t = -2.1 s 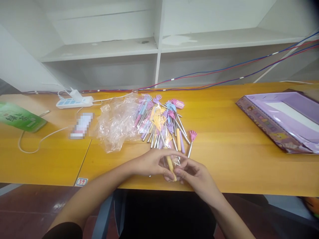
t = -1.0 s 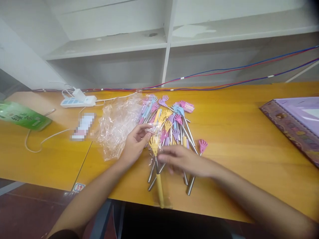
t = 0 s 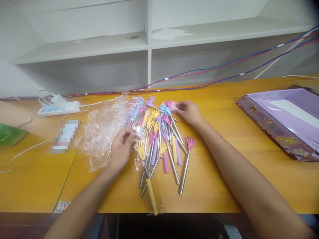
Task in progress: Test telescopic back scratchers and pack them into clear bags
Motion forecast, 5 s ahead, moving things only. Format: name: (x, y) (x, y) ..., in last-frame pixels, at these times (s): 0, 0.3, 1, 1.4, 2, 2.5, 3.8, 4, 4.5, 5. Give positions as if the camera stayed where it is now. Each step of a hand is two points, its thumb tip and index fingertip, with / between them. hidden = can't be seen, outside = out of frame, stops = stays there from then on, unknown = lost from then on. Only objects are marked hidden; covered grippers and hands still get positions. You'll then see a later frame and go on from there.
yellow back scratcher: (148, 179) (148, 180) (145, 181) (152, 186) (153, 186) (151, 192) (152, 210) (152, 213) (153, 214) (155, 214)
clear packaging bag: (147, 174) (147, 175) (144, 175) (150, 181) (152, 181) (150, 186) (151, 201) (152, 204) (152, 205) (155, 204)
pink label card: (172, 106) (175, 106) (145, 154) (145, 159) (147, 158) (145, 166) (158, 141) (155, 143) (155, 146) (154, 151)
left hand: (136, 132)/(135, 136) (135, 132)/(136, 135) (131, 132)/(133, 134) (144, 144)/(141, 135) (140, 142)/(142, 139) (129, 132)/(130, 133) (141, 140)/(151, 144) (136, 137)/(150, 142) (127, 131)/(154, 145) (129, 132)/(157, 146)
right hand: (174, 110)/(176, 107) (175, 110)/(178, 107) (148, 149)/(149, 153) (145, 157)/(146, 161) (149, 158)/(150, 162) (146, 164)/(146, 168) (162, 143)/(165, 138) (161, 144)/(162, 142) (164, 143)/(158, 143) (161, 146)/(154, 146)

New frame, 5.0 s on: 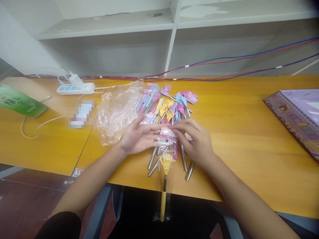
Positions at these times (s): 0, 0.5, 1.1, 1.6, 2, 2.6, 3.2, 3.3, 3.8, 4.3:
yellow back scratcher: (164, 188) (165, 189) (160, 190) (158, 189) (151, 189) (160, 181) (159, 175) (157, 174) (166, 181) (172, 185)
clear packaging bag: (165, 180) (165, 181) (161, 182) (158, 181) (151, 182) (160, 174) (159, 170) (157, 170) (166, 174) (172, 177)
pink label card: (167, 135) (166, 136) (164, 135) (160, 137) (157, 141) (164, 134) (165, 130) stops
right hand: (176, 130)/(168, 129) (174, 131)/(166, 130) (172, 133)/(166, 131) (169, 137)/(163, 133) (167, 139)/(163, 134) (169, 132)/(167, 128) (173, 131)/(168, 132) (174, 131)/(168, 133) (167, 133)/(176, 131) (174, 127)/(180, 127)

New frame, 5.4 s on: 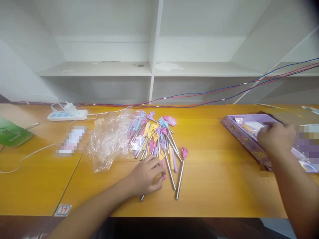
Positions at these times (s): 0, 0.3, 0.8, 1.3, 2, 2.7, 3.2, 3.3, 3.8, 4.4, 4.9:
yellow back scratcher: (254, 133) (260, 140) stops
clear packaging bag: (253, 133) (258, 138) stops
bundle of pink label cards: (170, 121) (170, 121) (167, 118) (180, 123) (195, 124) (198, 128) stops
blue telescopic back scratcher: (172, 139) (172, 139) (172, 139) (172, 139) (172, 139) (182, 147) (189, 151) (179, 159) (169, 132) (162, 125) (152, 156)
blue handle grip: hidden hidden hidden hidden hidden hidden hidden hidden (162, 122) (158, 120) (150, 152)
left hand: (161, 176)/(166, 178) (159, 172)/(164, 174) (157, 170)/(162, 170) (156, 170)/(160, 170) (157, 172)/(160, 173) (155, 162)/(157, 156) (158, 161)/(159, 160) (158, 162)/(160, 161) (145, 152)/(149, 152) (145, 156)/(150, 156) (153, 155)/(152, 145)
right hand: (251, 124)/(244, 126) (176, 129)/(179, 116) (163, 122)/(161, 114) (174, 125)/(176, 124) (194, 121)/(192, 121) (176, 138)/(183, 146) (182, 140)/(180, 147) (172, 148)/(171, 153) (166, 129)/(167, 131) (160, 125)/(163, 125) (155, 144)/(156, 147)

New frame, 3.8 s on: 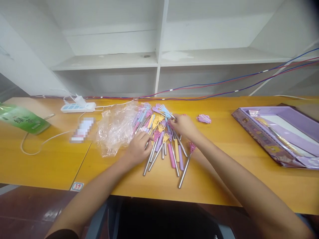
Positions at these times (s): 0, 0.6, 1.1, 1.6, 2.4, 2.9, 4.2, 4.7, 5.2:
blue telescopic back scratcher: (172, 121) (166, 115) (152, 137) (180, 132) (180, 129) (177, 138) (176, 144) (171, 146) (171, 146)
blue handle grip: (167, 114) (162, 112) (153, 140) (159, 144) (155, 143) (152, 141) (156, 145) (156, 147) (158, 149)
left hand: (149, 141)/(153, 142) (149, 144)/(154, 145) (156, 144)/(156, 135) (158, 147)/(162, 146) (155, 145)/(159, 141) (153, 142)/(155, 142) (155, 146)/(156, 143) (157, 149)/(158, 146) (158, 150)/(159, 147)
right hand: (170, 120)/(172, 123) (165, 117)/(168, 118) (158, 133)/(159, 137) (189, 121)/(184, 129) (183, 125)/(176, 129) (181, 138)/(182, 138) (176, 147)/(176, 148) (174, 149)/(174, 150) (172, 150)/(174, 151)

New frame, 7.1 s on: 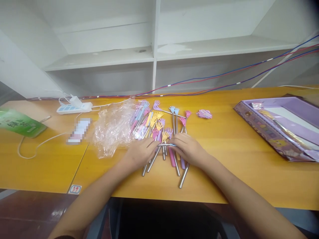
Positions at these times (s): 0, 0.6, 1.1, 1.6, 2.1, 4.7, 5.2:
blue telescopic back scratcher: (168, 145) (166, 141) (183, 148) (183, 153) (174, 142) (187, 162) (197, 139)
left hand: (157, 148)/(157, 146) (141, 141)/(138, 142) (106, 145)/(105, 148) (104, 150)/(100, 152) (110, 140)/(111, 139) (103, 156)/(96, 158) (98, 136)/(91, 137)
right hand: (170, 147)/(168, 146) (184, 142)/(188, 148) (257, 156)/(253, 156) unknown

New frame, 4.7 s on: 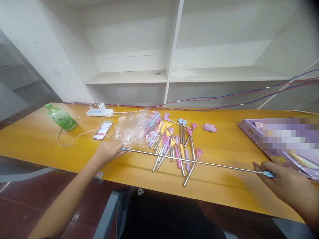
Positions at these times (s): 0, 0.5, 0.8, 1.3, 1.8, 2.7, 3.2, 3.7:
blue telescopic back scratcher: (192, 161) (200, 141) (188, 142) (171, 151) (170, 146) (188, 141) (198, 136) (175, 139)
blue handle grip: (123, 149) hidden hidden hidden hidden hidden (134, 131) hidden
left hand: (125, 148)/(119, 149) (127, 131)/(120, 131) (147, 139)/(140, 138) (161, 151)/(159, 151) unknown

